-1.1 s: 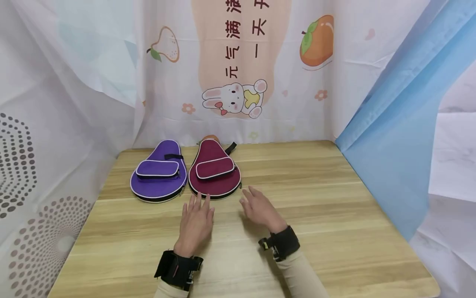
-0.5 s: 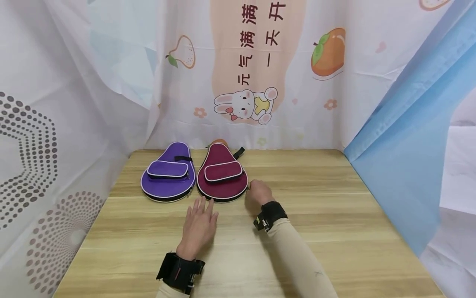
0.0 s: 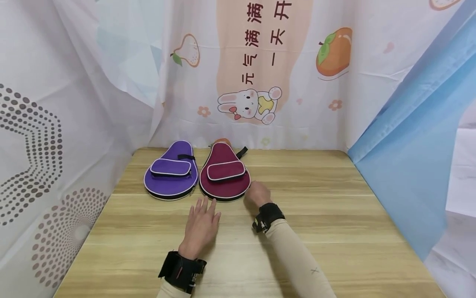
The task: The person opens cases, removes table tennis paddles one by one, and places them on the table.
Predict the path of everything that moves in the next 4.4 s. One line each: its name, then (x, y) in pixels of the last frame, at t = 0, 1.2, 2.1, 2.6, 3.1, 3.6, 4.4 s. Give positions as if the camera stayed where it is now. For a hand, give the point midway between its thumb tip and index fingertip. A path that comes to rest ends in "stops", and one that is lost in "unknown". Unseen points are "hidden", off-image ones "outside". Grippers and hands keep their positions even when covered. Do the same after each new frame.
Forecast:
maroon paddle case: (225, 174) (263, 193) (264, 191) (263, 190) (263, 190) (272, 193) (277, 188)
right hand: (254, 194) (298, 209) (292, 227) (271, 237) (269, 237) (292, 235) (311, 213)

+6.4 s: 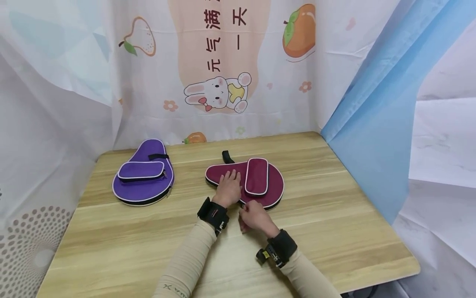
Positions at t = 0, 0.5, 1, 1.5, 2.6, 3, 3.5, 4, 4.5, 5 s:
maroon paddle case: (250, 182) (248, 181) (242, 182) (246, 180) (244, 179) (244, 180) (243, 180) (243, 179) (241, 181) (235, 183)
left hand: (245, 180) (242, 180) (234, 182) (247, 186) (251, 193) (251, 192) (250, 192) (249, 192) (246, 192) (242, 191)
right hand: (245, 218) (245, 217) (245, 220) (271, 212) (269, 204) (253, 213) (235, 224) (238, 225) (233, 226) (241, 227)

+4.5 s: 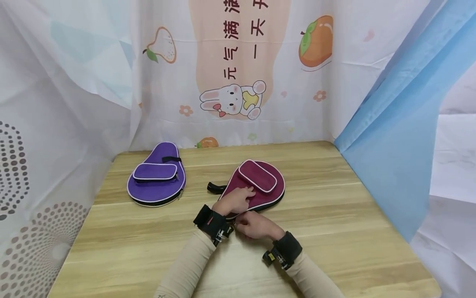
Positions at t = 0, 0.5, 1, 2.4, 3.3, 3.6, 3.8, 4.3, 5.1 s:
left hand: (257, 198) (253, 197) (274, 199) (276, 201) (273, 198) (258, 193) (248, 192) (236, 187) (233, 186)
right hand: (243, 232) (250, 234) (288, 219) (268, 234) (285, 204) (282, 191) (280, 187) (277, 185) (275, 183)

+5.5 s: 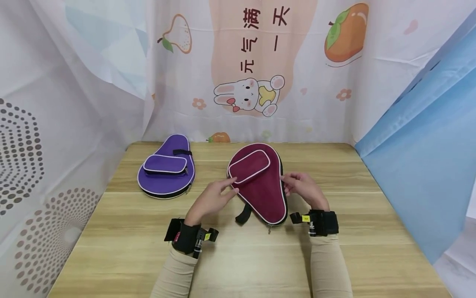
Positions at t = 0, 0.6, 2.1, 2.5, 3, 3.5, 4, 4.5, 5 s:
maroon paddle case: (258, 182) (250, 184) (231, 189) stops
left hand: (242, 185) (233, 181) (204, 181) stops
right hand: (285, 182) (262, 187) (215, 209) (215, 209) (228, 198) (257, 189) (261, 188) (263, 184) (269, 179)

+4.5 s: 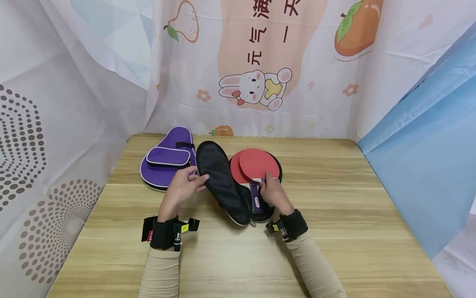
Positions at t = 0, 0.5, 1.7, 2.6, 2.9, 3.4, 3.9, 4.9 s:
red table tennis paddle: (260, 169) (265, 166) (335, 158) (344, 164) stops
right hand: (267, 179) (274, 174) (344, 165) (356, 173) (356, 174) (356, 173) (354, 170) (284, 168)

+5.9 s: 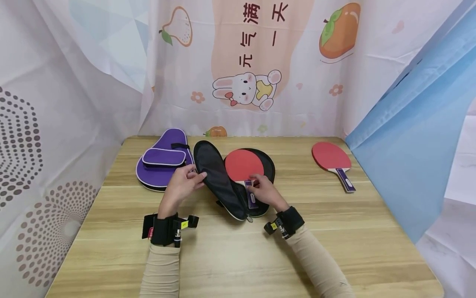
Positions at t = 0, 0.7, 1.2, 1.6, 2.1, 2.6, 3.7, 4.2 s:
red table tennis paddle: (245, 170) (245, 169) (247, 170) (248, 169) (249, 169) (257, 159) (293, 153) (297, 156)
right hand: (251, 184) (252, 184) (253, 182) (255, 181) (258, 179) (266, 170) (301, 164) (306, 166)

